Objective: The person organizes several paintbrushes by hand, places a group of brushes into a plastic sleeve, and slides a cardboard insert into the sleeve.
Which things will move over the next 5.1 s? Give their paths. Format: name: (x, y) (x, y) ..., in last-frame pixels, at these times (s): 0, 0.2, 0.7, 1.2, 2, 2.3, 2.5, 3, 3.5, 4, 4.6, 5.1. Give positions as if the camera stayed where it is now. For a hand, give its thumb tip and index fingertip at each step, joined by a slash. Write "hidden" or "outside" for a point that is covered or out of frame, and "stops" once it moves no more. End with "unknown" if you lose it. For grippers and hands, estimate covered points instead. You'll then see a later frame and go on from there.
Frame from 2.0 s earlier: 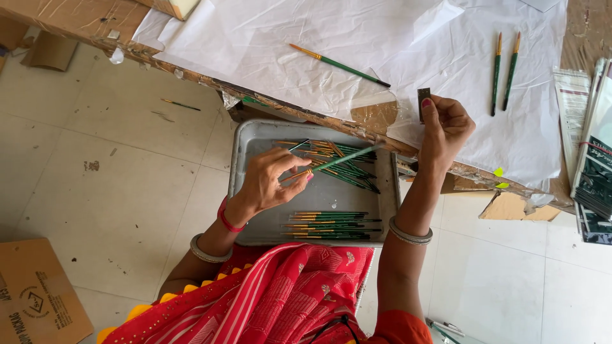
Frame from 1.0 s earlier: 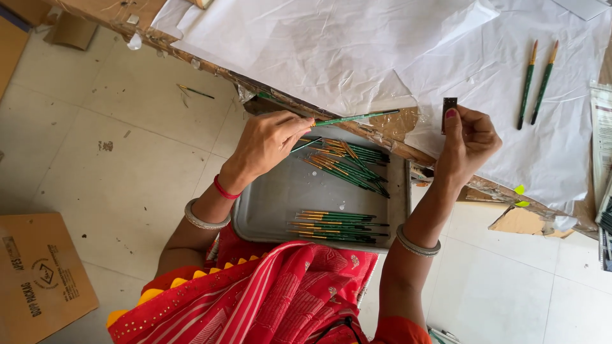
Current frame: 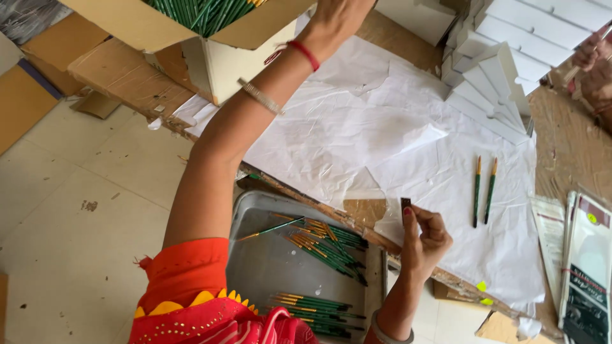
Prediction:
small razor blade: (405, 208) (407, 206) (413, 214) (405, 198) (385, 242) (358, 263) (409, 264) (497, 233) (509, 222) (421, 166) (328, 48) (328, 48)
grey metal tray: (306, 268) (306, 268) (306, 268) (306, 268) (289, 284) (288, 272) (286, 274) (278, 275) (284, 279) (288, 278) (275, 277) (286, 255)
right hand: (408, 213)/(411, 209) (406, 219)/(407, 217) (402, 229)/(404, 225) (395, 219)/(395, 216) (405, 228)/(406, 226) (392, 239)/(387, 239) (420, 242)/(422, 236) (503, 228)/(502, 227) (509, 213)/(515, 213) (432, 159)/(434, 145) (370, 45)/(375, 42) (293, 297)/(289, 282)

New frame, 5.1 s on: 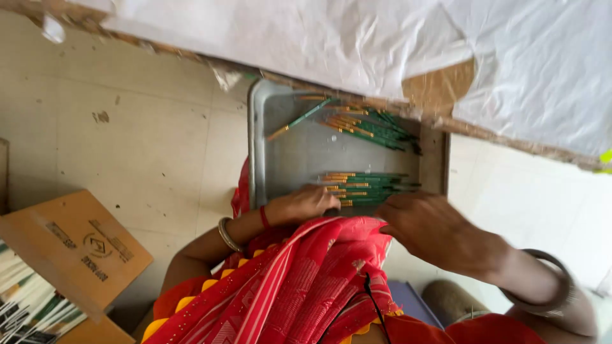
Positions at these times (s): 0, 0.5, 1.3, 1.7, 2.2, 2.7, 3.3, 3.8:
thin green paintbrush: (299, 118) (318, 86) (341, 125) (341, 125) (341, 125) (341, 125) (341, 153) (415, 186)
grey metal tray: (346, 153) (349, 127) (361, 155) stops
large bundle of green paintbrushes: (368, 158) (368, 158) (368, 137) (366, 172) (377, 164) (382, 162) (381, 149) (419, 174)
left hand: (329, 208)/(335, 206) (320, 113)/(317, 102) (353, 199)/(366, 166) (348, 183)/(347, 155) (333, 168)/(323, 154) (314, 136)/(338, 117) (353, 173)/(344, 171) (391, 210)/(420, 220)
right hand: (387, 234)/(378, 215) (358, 213)/(352, 195) (372, 103)/(390, 85) (364, 205)/(378, 165) (369, 170)/(374, 159) (375, 189)/(365, 170) (372, 198)/(356, 162) (417, 228)/(416, 182)

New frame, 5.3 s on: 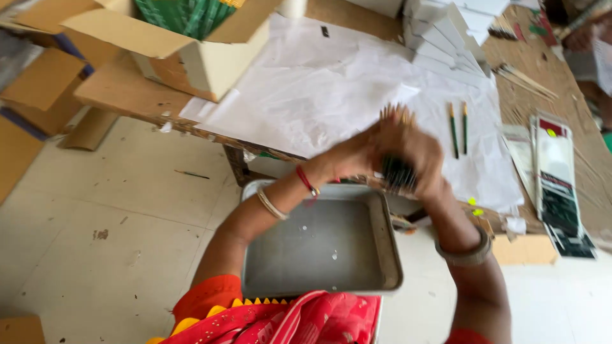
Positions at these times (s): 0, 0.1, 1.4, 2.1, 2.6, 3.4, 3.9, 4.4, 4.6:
grey metal tray: (320, 238) (320, 238) (320, 238) (320, 238) (320, 238) (368, 224) (322, 222) (328, 230) (328, 230)
large bundle of green paintbrushes: (398, 151) (440, 102) (422, 103) (370, 101) (373, 101) stops
left hand: (391, 145)/(406, 132) (364, 116)/(371, 137) (322, 125)/(323, 127) (316, 126)/(317, 126) (312, 128)/(306, 139) (314, 123)/(315, 125) stops
right hand: (381, 158)/(382, 152) (427, 85)/(430, 86) (420, 74)/(428, 78) (355, 138)/(357, 120) (347, 220)/(346, 200) (389, 208)/(400, 212) (349, 264)/(359, 262) (366, 227)/(367, 223) (461, 132)/(464, 135)

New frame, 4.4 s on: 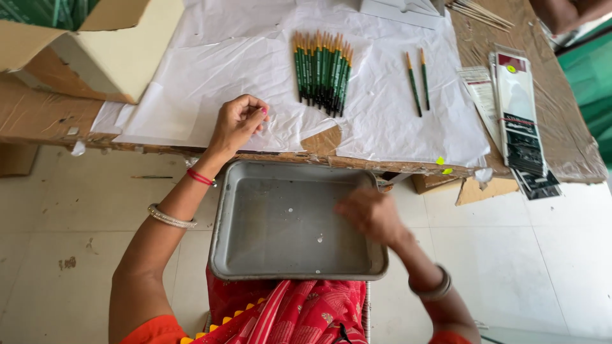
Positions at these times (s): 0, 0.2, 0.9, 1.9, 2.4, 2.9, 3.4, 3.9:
pair of green paintbrushes: (419, 82) (419, 82) (354, 64) hidden hidden hidden hidden hidden
small bunch of green paintbrushes: hidden hidden hidden (366, 98) (355, 93) (350, 93) (354, 92) (298, 86)
left hand: (266, 111)/(268, 112) (263, 109)/(265, 110) (268, 112)/(270, 113) (377, 88)/(375, 76) (375, 90)/(373, 84) (370, 93)/(371, 88) (376, 101)/(373, 93) (328, 74)/(324, 97)
right hand: (342, 208)/(343, 203) (422, 78)/(426, 80) (347, 73)/(366, 77) (342, 131)/(338, 123) (339, 135)/(336, 121) (338, 137)/(335, 126) (336, 136)/(333, 127) (337, 138)/(331, 115)

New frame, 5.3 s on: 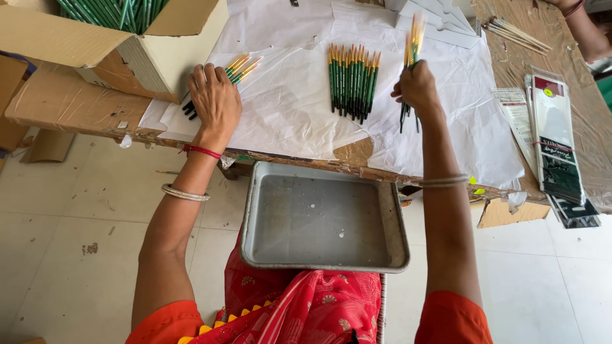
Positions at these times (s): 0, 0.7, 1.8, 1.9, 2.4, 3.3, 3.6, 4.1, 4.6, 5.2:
small bunch of green paintbrushes: (411, 75) (400, 110) (396, 108) (395, 107) (399, 109) (341, 110) (252, 105) (263, 114) (248, 117) (248, 117)
small bunch of green paintbrushes: hidden hidden hidden hidden hidden hidden hidden hidden (445, 60) (397, 120)
small bunch of green paintbrushes: hidden hidden hidden hidden hidden hidden hidden hidden (454, 56) (416, 123)
left hand: (232, 86)/(218, 72) (421, 117)/(408, 110) (281, 280)/(291, 262) (306, 241)/(307, 228) (417, 112)/(416, 106) (345, 119)/(334, 115) (274, 118)/(254, 99) (281, 124)/(266, 106) (260, 105)/(255, 91) (388, 117)/(390, 103)
right hand: (402, 74)/(405, 77) (371, 146)/(367, 137) (374, 146)/(372, 134) (373, 145)/(371, 134) (374, 147)/(372, 141) (393, 130)/(377, 131) (398, 125)/(385, 124) (370, 79)/(388, 83) (425, 71)/(426, 67) (374, 152)/(371, 144)

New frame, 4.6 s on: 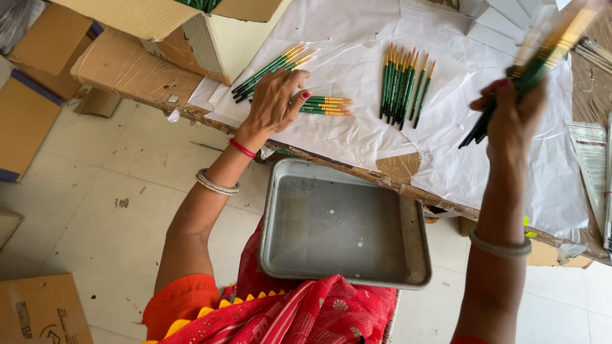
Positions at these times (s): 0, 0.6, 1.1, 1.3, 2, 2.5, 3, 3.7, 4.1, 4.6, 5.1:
small bunch of green paintbrushes: (521, 76) (448, 131) (445, 125) (445, 126) (443, 125) (409, 122) (325, 125) (324, 130) (323, 133) (326, 132) (308, 128)
small bunch of green paintbrushes: (534, 73) (472, 140) (476, 139) (475, 137) (474, 138) (487, 143) (486, 124) (472, 94) (410, 88) (475, 147) (441, 133)
left hand: (311, 93)/(307, 79) (446, 129)/(450, 114) (477, 132)/(480, 124) (478, 132)/(483, 123) (478, 131)/(477, 126) (432, 118)/(421, 127) (347, 146)/(329, 122) (348, 154)/(342, 122) (349, 149)/(338, 121) (341, 131)/(337, 116) (448, 144)/(451, 128)
right hand: (495, 85)/(497, 81) (419, 162)/(417, 153) (415, 162)/(415, 150) (414, 162)/(415, 150) (412, 162)/(415, 149) (437, 150)/(430, 141) (462, 148)/(452, 148) (451, 103)/(449, 95) (405, 90)/(423, 86) (440, 153)/(442, 151) (401, 167)/(399, 156)

